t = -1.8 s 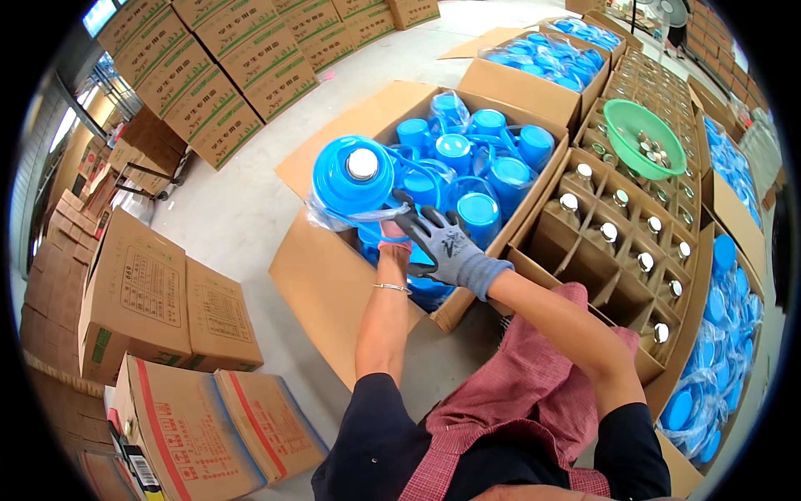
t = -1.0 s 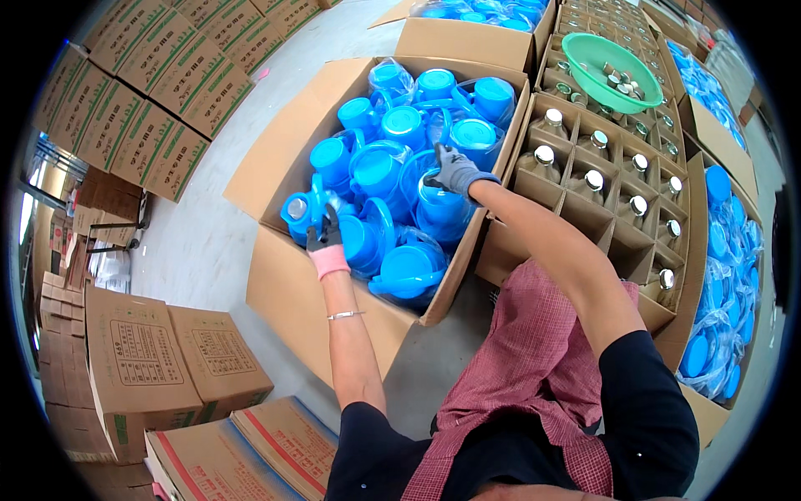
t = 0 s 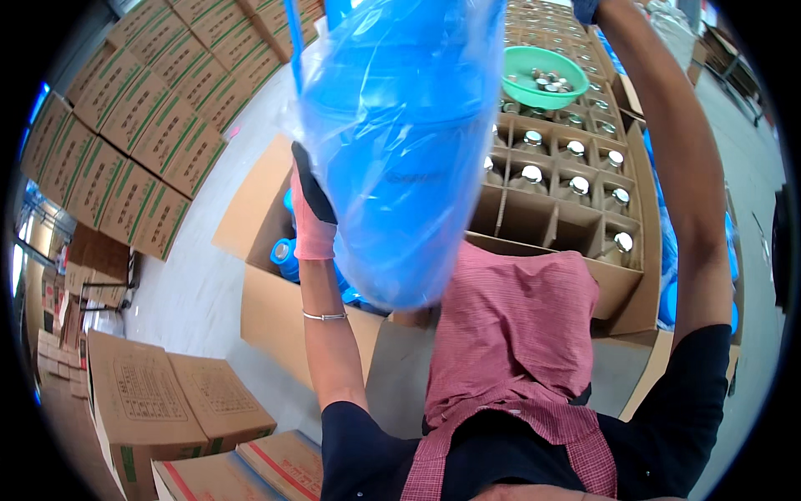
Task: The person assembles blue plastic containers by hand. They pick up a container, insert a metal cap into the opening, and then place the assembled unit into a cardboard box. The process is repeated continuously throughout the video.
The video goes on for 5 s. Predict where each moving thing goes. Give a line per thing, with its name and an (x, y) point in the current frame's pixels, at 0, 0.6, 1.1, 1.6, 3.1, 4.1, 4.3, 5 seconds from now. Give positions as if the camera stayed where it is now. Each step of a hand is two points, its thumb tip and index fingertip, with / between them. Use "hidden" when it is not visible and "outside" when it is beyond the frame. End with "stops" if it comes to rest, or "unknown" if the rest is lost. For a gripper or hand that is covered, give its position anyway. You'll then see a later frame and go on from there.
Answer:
blue thermos body in plastic bag: (398, 188) (534, 353) (527, 340) (519, 325) stops
blue thermos cup lid: (407, 15) (564, 227) (542, 222) (293, 207) (280, 254) stops
blue thermos shoulder with spout: (400, 75) (560, 274) (544, 269) (547, 253) (547, 253) (538, 223) (511, 189) (468, 214)
left hand: (338, 176)/(312, 141) (496, 301)/(509, 305) (533, 199)/(536, 181) (301, 207)/(273, 207) (482, 205)/(493, 195) (542, 250)/(522, 179) (520, 223)/(493, 159) (449, 218)/(440, 215)
right hand: outside (588, 198)/(580, 188) (591, 212)/(581, 183) (577, 195)/(575, 167) (571, 221)/(573, 190) (552, 243)/(545, 190) (535, 183)/(535, 148) (521, 185)/(522, 156)

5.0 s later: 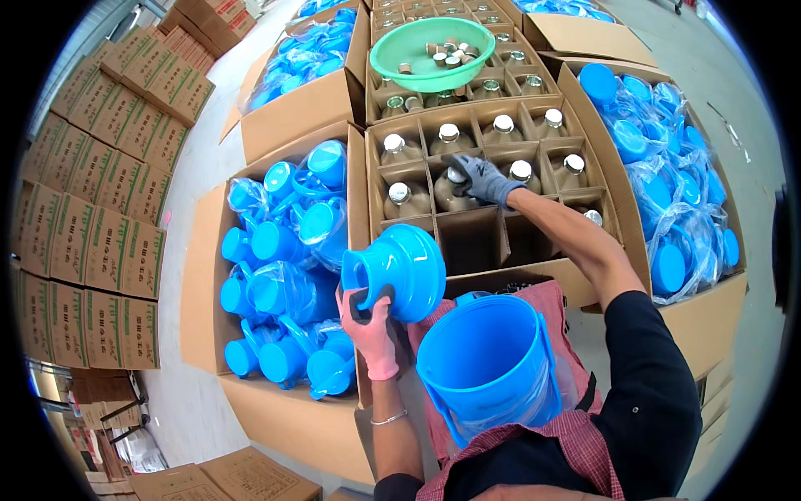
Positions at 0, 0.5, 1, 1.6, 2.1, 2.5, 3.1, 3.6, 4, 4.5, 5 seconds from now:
blue thermos body in plastic bag: (491, 369) (491, 369) (491, 369) (491, 369) (491, 369) (491, 369) (491, 369) (507, 374) (512, 381) (511, 371) (491, 354)
blue thermos shoulder with spout: (398, 273) (414, 240) (497, 117) (510, 140) (497, 148) (469, 25) (459, 230) (497, 286) (502, 303) (503, 301) (478, 292)
silver glass thermos liner: (454, 189) (525, 152) (533, 197) (515, 199) (522, 208) (513, 173) (492, 312) hidden hidden hidden hidden
left hand: (376, 293)/(365, 293) (377, 259)/(377, 258) (463, 120)/(407, 73) (529, 154)/(454, 85) (503, 170)/(457, 85) outside (387, 185)/(421, 173) (461, 292)/(463, 258) (483, 308)/(460, 279) (457, 275)/(475, 259) (432, 275)/(443, 266)
right hand: (456, 193)/(447, 157) (507, 111)/(522, 51) (570, 88)/(546, 68) (548, 126)/(525, 114) (555, 113)/(513, 107) (579, 2)/(517, 29) (534, 208)/(481, 225) (528, 281)/(521, 266) (513, 273)/(480, 261) (507, 277)/(486, 251) (435, 286)/(452, 253)

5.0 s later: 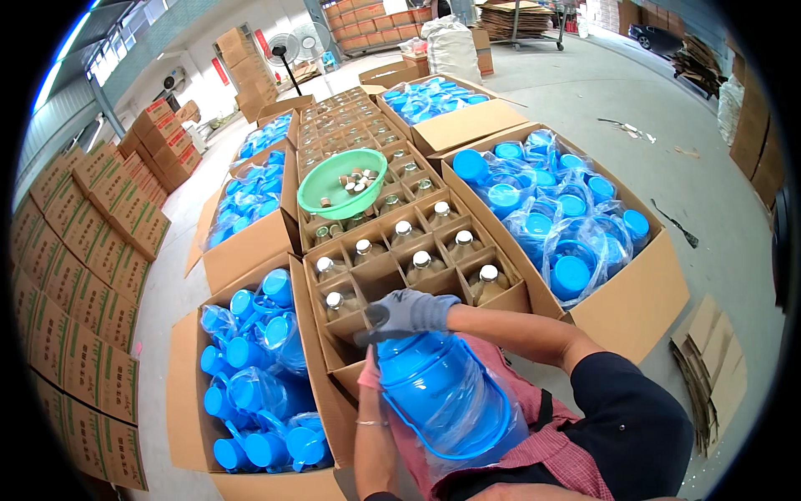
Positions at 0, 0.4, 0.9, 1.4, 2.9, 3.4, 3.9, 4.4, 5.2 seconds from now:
blue thermos body in plastic bag: (448, 403) (467, 398) (469, 401) (476, 410) (495, 410) (481, 436) (488, 430) (483, 426) (463, 375)
blue thermos shoulder with spout: (413, 351) (439, 341) (436, 343) (439, 345) (494, 335) (487, 380) (479, 357) (459, 380) (387, 400)
silver glass thermos liner: hidden hidden hidden hidden hidden hidden (468, 313) (434, 352) hidden
left hand: (378, 350)/(386, 342) (402, 331)/(411, 320) (402, 331)/(416, 329) (403, 334)/(416, 332) (519, 425)/(485, 397) (406, 418)/(429, 399) (435, 413)/(435, 393) (507, 440)/(525, 423) (382, 385)/(386, 373)
right hand: (367, 338)/(380, 322) (412, 326)/(397, 320) (408, 328)/(394, 322) (403, 327)/(398, 325) (467, 311)/(464, 289) (467, 361)/(427, 322) (477, 347)/(435, 316) (450, 388)/(410, 362) (513, 352)/(508, 330)

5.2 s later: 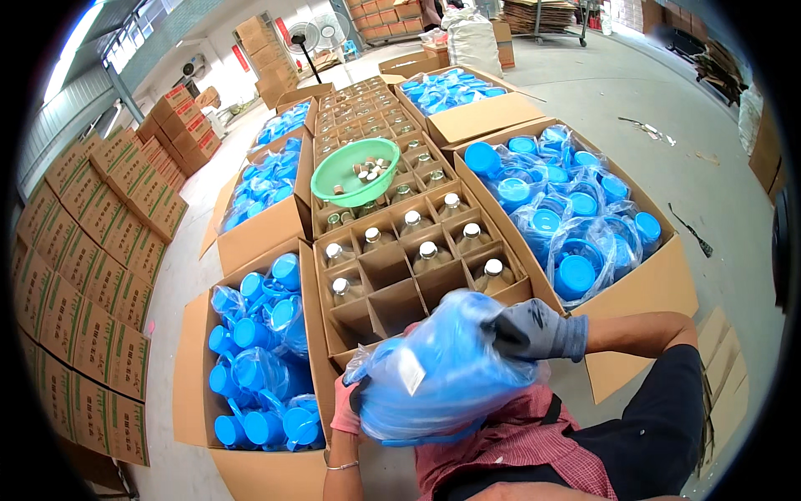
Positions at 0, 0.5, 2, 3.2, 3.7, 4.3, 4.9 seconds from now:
blue thermos body in plastic bag: (448, 369) (442, 367) (250, 392) (290, 381) (297, 383) stops
blue thermos shoulder with spout: (368, 391) (361, 393) (219, 378) (289, 368) stops
silver glass thermos liner: hidden hidden (214, 373) (291, 364) stops
blue thermos body in plastic bag: (275, 374) (275, 374) (275, 374) (275, 374) (268, 381) (229, 361) (438, 401)
blue thermos cup lid: (249, 371) (249, 371) (249, 371) (249, 371) (220, 352) (143, 287) (373, 322)
blue thermos shoulder with spout: hidden hidden hidden hidden hidden (178, 318) (400, 355)
left hand: (366, 375)/(372, 363) (363, 380)/(366, 368) (205, 398)/(214, 377) (317, 366)/(313, 363) (262, 375)/(250, 368) (144, 219)/(133, 183) (309, 280)/(336, 276)
right hand: (496, 351)/(492, 327) (496, 343)/(479, 329) (233, 389)/(210, 347) (308, 365)/(307, 350) (300, 359)/(287, 336) (282, 276)/(263, 238) (497, 429)/(476, 375)

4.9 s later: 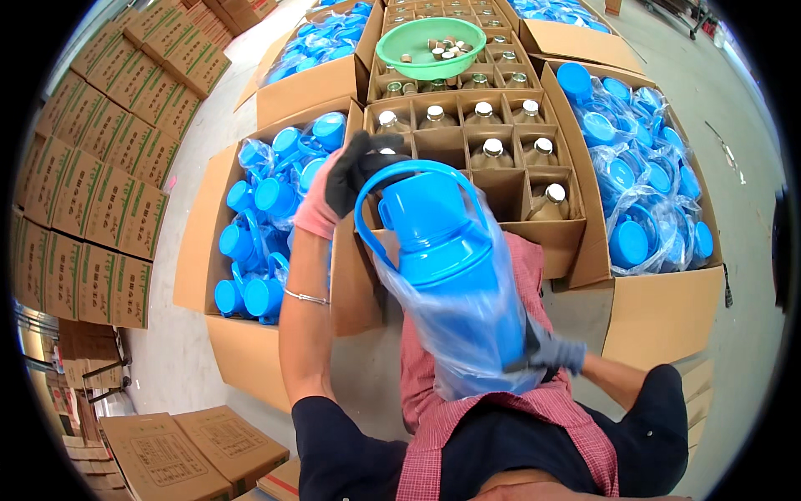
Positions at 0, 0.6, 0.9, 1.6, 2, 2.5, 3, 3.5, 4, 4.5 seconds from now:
blue thermos body in plastic bag: (466, 319) (471, 322) (440, 319) (465, 319) (466, 330) (463, 326) (458, 330) (462, 333) (454, 309) (454, 309)
blue thermos cup lid: (423, 208) (438, 202) (424, 211) (289, 232) (310, 228) stops
blue thermos shoulder with spout: (443, 254) (457, 257) (441, 261) (447, 234) (450, 239) (457, 237) (442, 244) (436, 247) (392, 194) (343, 238)
silver glass thermos liner: (387, 157) (387, 157) (387, 157) (387, 157) (387, 157) (387, 157) (387, 157) (387, 157) (387, 157) (386, 173)
left hand: (360, 141)/(393, 144) (377, 179)/(408, 173) (373, 214)/(378, 186) (305, 244)/(277, 243) (344, 211)/(338, 204) (377, 216)/(392, 200) (384, 220)/(391, 209) (378, 231)/(387, 209) (400, 223)/(345, 159) (343, 257)/(326, 248)
right hand: (509, 368)/(508, 302) (487, 157)/(461, 152) (484, 183)/(447, 156) (502, 253)/(482, 239) (508, 303)/(497, 274) (475, 221)/(465, 184) (437, 211)/(431, 164) (431, 211)/(426, 165) (402, 197)/(369, 140) (390, 178)/(379, 157)

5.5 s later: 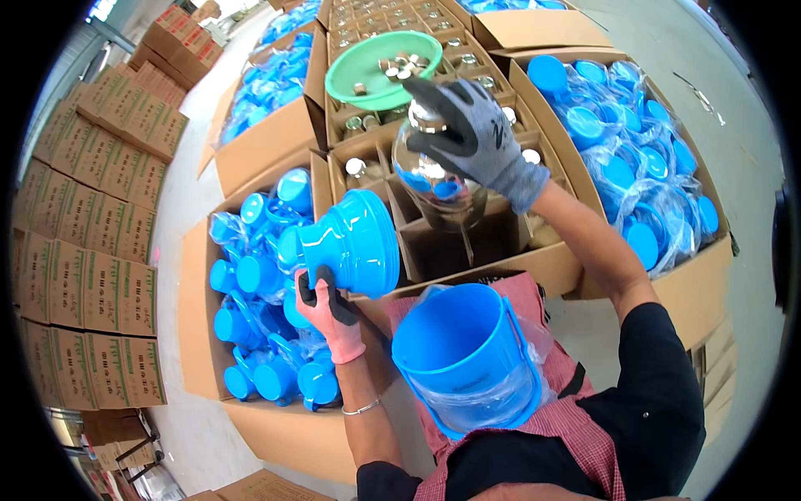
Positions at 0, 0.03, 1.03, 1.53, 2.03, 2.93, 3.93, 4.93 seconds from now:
blue thermos body in plastic bag: (467, 359) (467, 359) (467, 359) (467, 359) (467, 359) (478, 370) (512, 377) (521, 380)
blue thermos shoulder with spout: (350, 245) (351, 236) (419, 176) (393, 141) (297, 132) (438, 291) (528, 292) (556, 310)
silver glass thermos liner: (438, 173) (441, 170) (408, 177) (418, 218) (390, 251) hidden hidden hidden
left hand: (317, 273)/(313, 261) (310, 266)/(305, 252) (443, 205)/(348, 137) (384, 156)/(330, 111) (227, 105)/(260, 86) (409, 306)/(403, 271) (479, 398)/(481, 366) (496, 406)/(497, 378)
right hand: (417, 146)/(411, 88) (416, 148)/(411, 87) (460, 134)/(443, 128) (445, 92)/(405, 95) (344, 80)/(352, 137) (434, 270)/(430, 249) (519, 282)/(510, 232) (553, 297)/(525, 262)

